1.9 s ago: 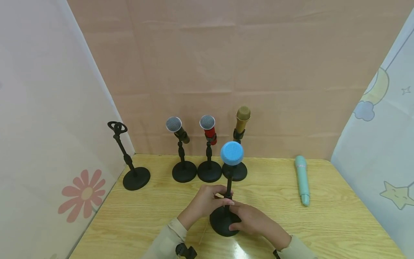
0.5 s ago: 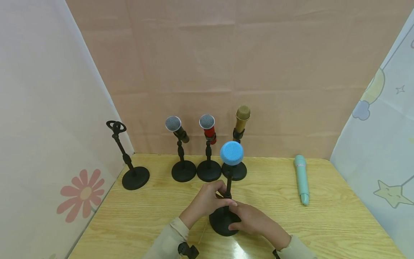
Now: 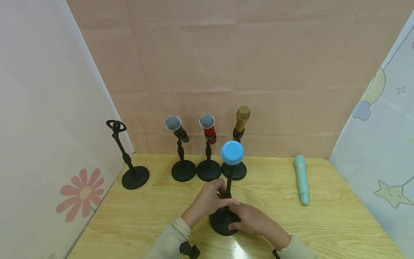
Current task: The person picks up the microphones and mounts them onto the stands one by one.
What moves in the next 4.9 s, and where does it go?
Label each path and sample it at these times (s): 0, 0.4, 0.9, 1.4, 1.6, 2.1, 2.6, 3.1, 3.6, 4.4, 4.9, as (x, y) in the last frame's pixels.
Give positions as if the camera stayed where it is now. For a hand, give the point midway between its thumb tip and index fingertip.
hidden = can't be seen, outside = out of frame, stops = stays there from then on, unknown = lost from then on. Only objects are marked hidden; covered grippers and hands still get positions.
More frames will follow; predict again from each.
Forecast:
blue microphone: (232, 153) (231, 170) (230, 177) (230, 177) (230, 177) (230, 178) (230, 178) (230, 178) (230, 178) (230, 178) (234, 176)
left hand: (235, 202) (236, 200) (237, 198) (237, 200) (237, 198) (238, 201) (237, 202) (236, 202) (229, 212) (227, 218) (229, 217)

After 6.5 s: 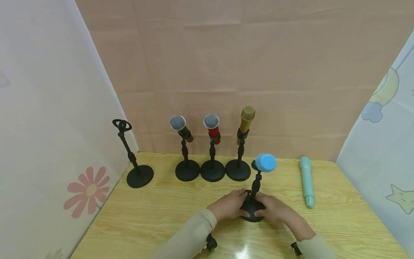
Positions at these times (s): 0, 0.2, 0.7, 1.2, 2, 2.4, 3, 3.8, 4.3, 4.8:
blue microphone: (265, 163) (269, 160) (277, 153) (279, 147) (280, 141) (280, 138) (280, 134) stops
black microphone stand: (256, 189) (258, 186) (266, 180) (268, 173) (268, 166) (269, 164) (270, 159) stops
left hand: (254, 206) (256, 204) (263, 198) (266, 191) (267, 184) (267, 181) (267, 180) (269, 181) (257, 182) (236, 184)
right hand: (256, 208) (259, 204) (266, 197) (271, 191) (272, 184) (273, 181) (273, 177) (273, 176) (282, 174) (294, 172)

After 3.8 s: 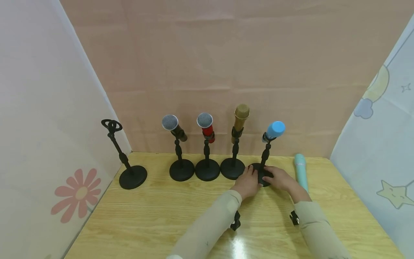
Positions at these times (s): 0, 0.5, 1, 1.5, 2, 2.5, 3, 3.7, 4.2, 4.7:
left hand: (264, 179) (252, 181) (231, 183) (205, 182) (173, 181) (151, 181) (138, 180) (133, 180) (134, 177) (137, 181)
right hand: (268, 174) (277, 172) (289, 170) (299, 169) (308, 171) (310, 173) (309, 175) (304, 182) (306, 183) (305, 172)

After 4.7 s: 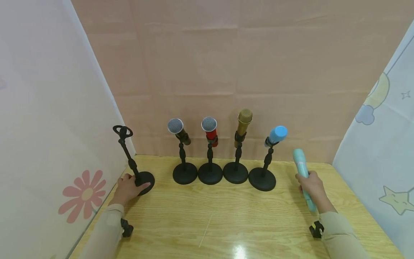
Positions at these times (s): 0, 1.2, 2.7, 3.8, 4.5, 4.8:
mint green microphone: (304, 178) (304, 174) (294, 166) (285, 162) (277, 159) (273, 158)
black microphone stand: (132, 164) (149, 174) (184, 188) (203, 193) (218, 198) (222, 200)
left hand: (142, 183) (156, 195) (190, 209) (209, 214) (222, 219) (226, 220)
right hand: (307, 176) (300, 167) (291, 163) (279, 159) (269, 156) (265, 155)

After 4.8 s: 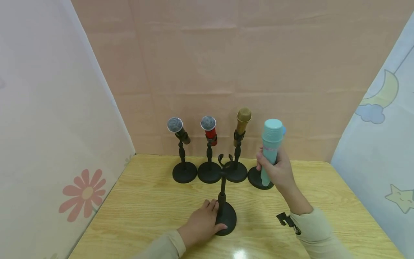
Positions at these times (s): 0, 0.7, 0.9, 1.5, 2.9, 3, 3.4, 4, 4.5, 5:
mint green microphone: (270, 150) (258, 142) (255, 139) (245, 142) (239, 155) (239, 155) (241, 154) (241, 159) (240, 155) (240, 155)
black microphone stand: (222, 198) (227, 199) (226, 199) (232, 200) stops
left hand: (226, 218) (230, 220) (230, 220) (235, 221) stops
right hand: (263, 153) (250, 149) (247, 147) (232, 153) (229, 155) (230, 154) (232, 153) (231, 156) (230, 161) (229, 161)

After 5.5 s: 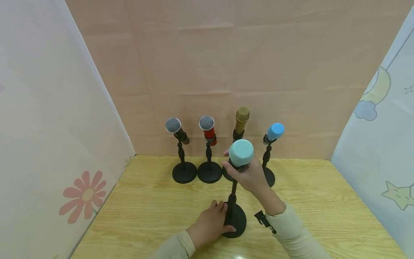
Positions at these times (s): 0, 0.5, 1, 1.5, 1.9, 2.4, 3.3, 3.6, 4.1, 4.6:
left hand: (234, 221) (234, 221) (233, 221) (233, 221) (233, 221) (232, 220) (229, 210) (237, 202) (243, 202) (242, 206)
right hand: (229, 159) (239, 160) (247, 175) (241, 191) (238, 202) (234, 212) (237, 224) (234, 223) (235, 224) (237, 226)

